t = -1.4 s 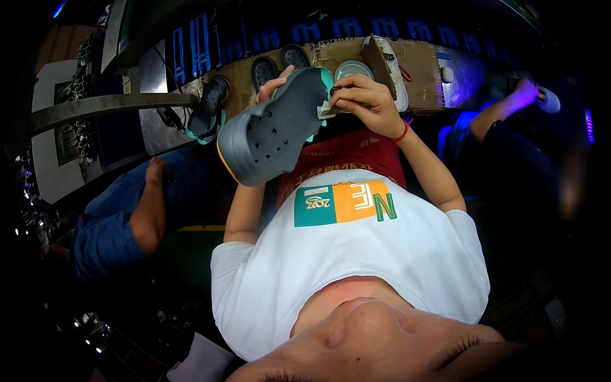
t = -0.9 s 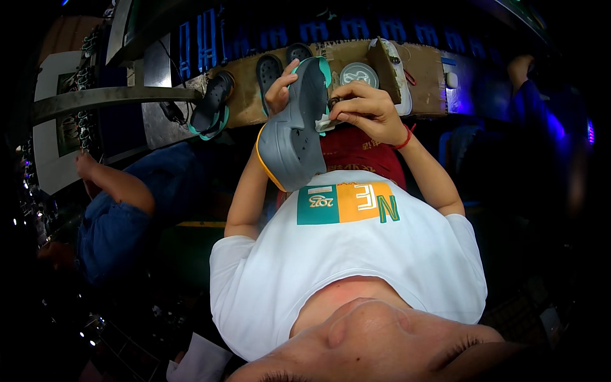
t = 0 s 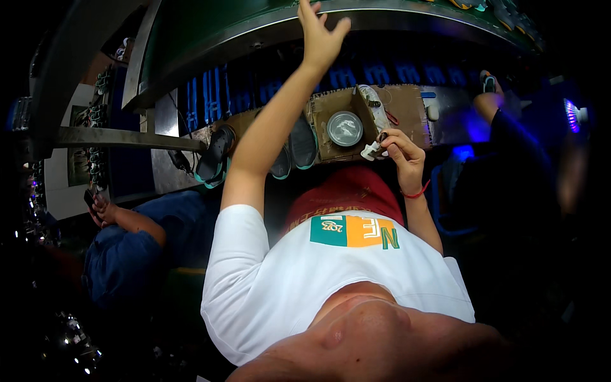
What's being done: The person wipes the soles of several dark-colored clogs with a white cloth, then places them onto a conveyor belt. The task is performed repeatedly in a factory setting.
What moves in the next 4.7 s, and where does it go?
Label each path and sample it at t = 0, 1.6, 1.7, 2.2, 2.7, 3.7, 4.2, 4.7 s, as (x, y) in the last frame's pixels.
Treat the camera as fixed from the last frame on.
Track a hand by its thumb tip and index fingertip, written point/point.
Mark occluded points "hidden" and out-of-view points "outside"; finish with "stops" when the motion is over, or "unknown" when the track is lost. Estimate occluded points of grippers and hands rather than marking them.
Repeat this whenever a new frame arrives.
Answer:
dark gray clog with teal and orange sole: (281, 159) (264, 143) (264, 146) (266, 161) (260, 161) (276, 179) (265, 153) hidden
small white cloth: (370, 151) (335, 134) (324, 140) (323, 150) (325, 123) (311, 178) (332, 114) (366, 123)
left hand: (332, 21)/outside (303, 169)/(292, 148) (309, 171)/(296, 141) (313, 177)/(305, 141) (311, 177)/(296, 137) (309, 164)/(278, 136) (325, 171)/(301, 124) outside
right hand: (384, 147)/(379, 145) (342, 132)/(338, 129) (335, 138)/(331, 132) (333, 147)/(327, 143) (339, 125)/(335, 120) (326, 168)/(321, 166) (349, 114)/(346, 109) (384, 124)/(382, 120)

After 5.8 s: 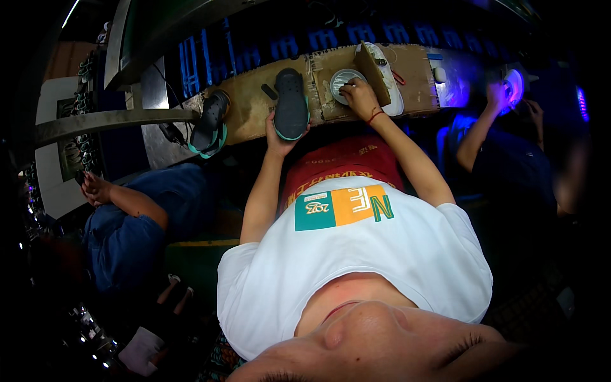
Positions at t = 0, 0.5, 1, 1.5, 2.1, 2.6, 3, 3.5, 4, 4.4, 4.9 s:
dark gray clog with teal and orange sole: (290, 104) (275, 98) (284, 124) (286, 107) (304, 99) (297, 91) (305, 88) outside hidden hidden hidden
dark gray clog with teal and orange sole: (208, 123) (208, 123) (208, 123) (208, 123) (208, 123) (208, 123) (208, 123) (208, 123) (208, 123) (208, 123) (210, 100)
dark gray clog with teal and orange sole: (221, 131) (221, 131) (221, 131) (221, 131) (221, 131) (221, 131) (221, 131) (221, 131) (221, 131) (221, 131) (226, 119)
small white cloth: (342, 89) (341, 92) (336, 112) (337, 95) (333, 87) (333, 84) (327, 76) (438, 91) (392, 113) (347, 126) (358, 136)
left hand: (273, 110)/(296, 104) (319, 130)/(306, 105) (326, 135)/(307, 92) (329, 150)/(315, 110) (333, 155)/(310, 100) (334, 153)/(313, 94) (336, 157)/(317, 92) outside (317, 58)/(294, 44) (245, 111)/(218, 109) (234, 96)/(207, 99)
right hand: (344, 92)/(342, 90) (350, 92)/(346, 88) (347, 109)/(341, 106) (354, 91)/(348, 87) (352, 89)/(346, 83) (351, 83)/(345, 79) (346, 74)/(340, 69) (450, 93)/(446, 88) (408, 110)/(404, 106) (363, 121)/(359, 117) (372, 132)/(367, 128)

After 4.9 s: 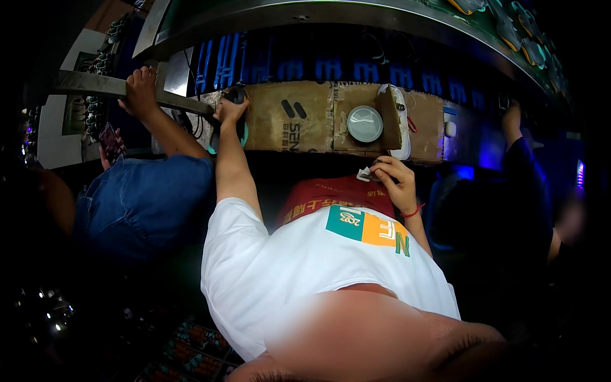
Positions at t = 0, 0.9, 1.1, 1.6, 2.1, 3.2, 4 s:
dark gray clog with teal and orange sole: (232, 103) (286, 108) (291, 111) (294, 104) (285, 125) (289, 123) (309, 119)
dark gray clog with teal and orange sole: (242, 126) (304, 124) (296, 91) stops
small white cloth: (365, 174) (352, 150) (354, 125) (357, 122) (358, 122) (348, 127) (350, 108)
left hand: (251, 103)/(224, 99) (280, 127)/(272, 120) (279, 127)/(283, 127) (297, 130)/(301, 112) (325, 157)/(318, 131) (334, 175)/(325, 129) (336, 185)/(328, 125)
right hand: (378, 172)/(375, 168) (359, 151)/(359, 146) (362, 130)/(360, 125) (359, 125)/(358, 122) (365, 125)/(364, 120) (362, 125)/(358, 120) (366, 111)/(362, 104)

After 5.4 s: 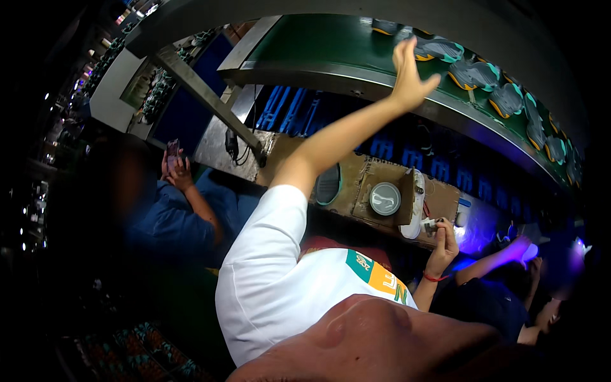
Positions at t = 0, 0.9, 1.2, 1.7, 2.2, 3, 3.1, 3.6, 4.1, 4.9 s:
dark gray clog with teal and orange sole: (327, 182) (325, 180) (325, 180) (319, 173) (319, 192) (337, 173) (340, 172) (349, 177) (352, 175) (354, 40)
small white cloth: (430, 226) (378, 193) (378, 196) (378, 195) (366, 198) (371, 186) (370, 184) (372, 174) (384, 181) (416, 230)
left hand: (429, 78)/(408, 41) (314, 196)/(323, 193) (310, 184)/(330, 186) (344, 211)/(342, 188) (352, 215)/(355, 181) (355, 229)/(358, 189) (354, 229)/(357, 188) (352, 235)/(359, 186) (356, 233)/(365, 181) (360, 77)/(326, 44)
right hand: (438, 229)/(436, 226) (379, 198)/(378, 193) (379, 196)/(378, 193) (384, 196)/(383, 193) (376, 198)/(374, 193) (383, 189)/(382, 183) (382, 188)/(380, 182) (386, 179)/(384, 174) (398, 185)/(397, 179) (429, 230)/(427, 227)

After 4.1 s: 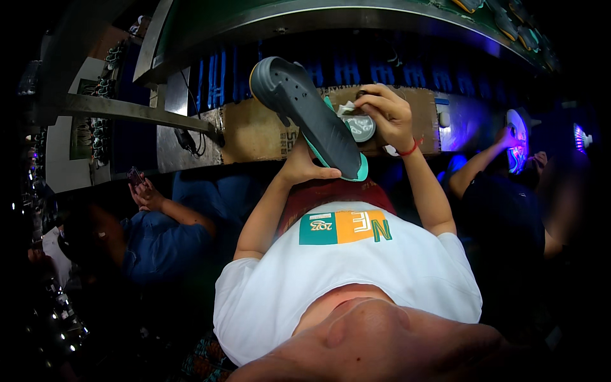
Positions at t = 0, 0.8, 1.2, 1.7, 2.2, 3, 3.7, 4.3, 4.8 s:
dark gray clog with teal and orange sole: (309, 117) outside outside outside hidden hidden hidden hidden hidden
small white cloth: (347, 109) (403, 149) (401, 148) (401, 147) (390, 143) (369, 143) (376, 143) (372, 135) (376, 135)
left hand: (339, 175)/(327, 116) (278, 13)/outside outside outside (326, 96)/(313, 80) (290, 198)/(290, 199) (298, 193)/(297, 196) stops
right hand: (364, 107)/(361, 102) (418, 145)/(414, 141) (413, 147)/(411, 143) (414, 149)/(412, 145) (403, 144)/(400, 139) (384, 140)/(381, 136) (382, 135)/(379, 131) (384, 132)/(380, 128) unknown

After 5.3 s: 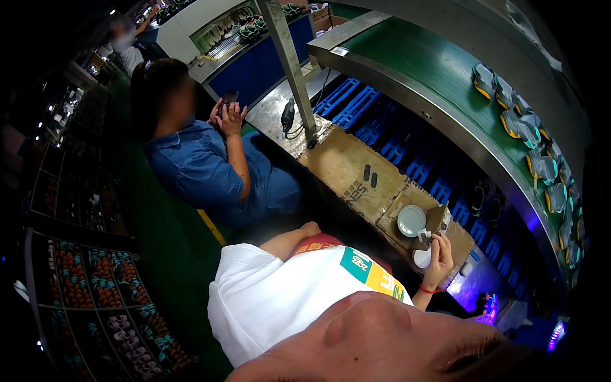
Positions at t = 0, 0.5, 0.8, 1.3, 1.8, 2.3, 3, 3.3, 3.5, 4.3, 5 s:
small white cloth: (425, 237) (430, 234) (444, 239) (446, 247) (428, 251) hidden hidden hidden hidden hidden hidden
right hand: (435, 242)/(434, 237) (441, 241)/(440, 236) (452, 247)/(453, 241) (452, 251)/(452, 252) (430, 254)/(433, 255) (431, 260)/(436, 259) (458, 258)/(453, 273) (465, 257)/(459, 274) (467, 254)/(461, 271) (483, 103)/(488, 91) (483, 98)/(487, 77)

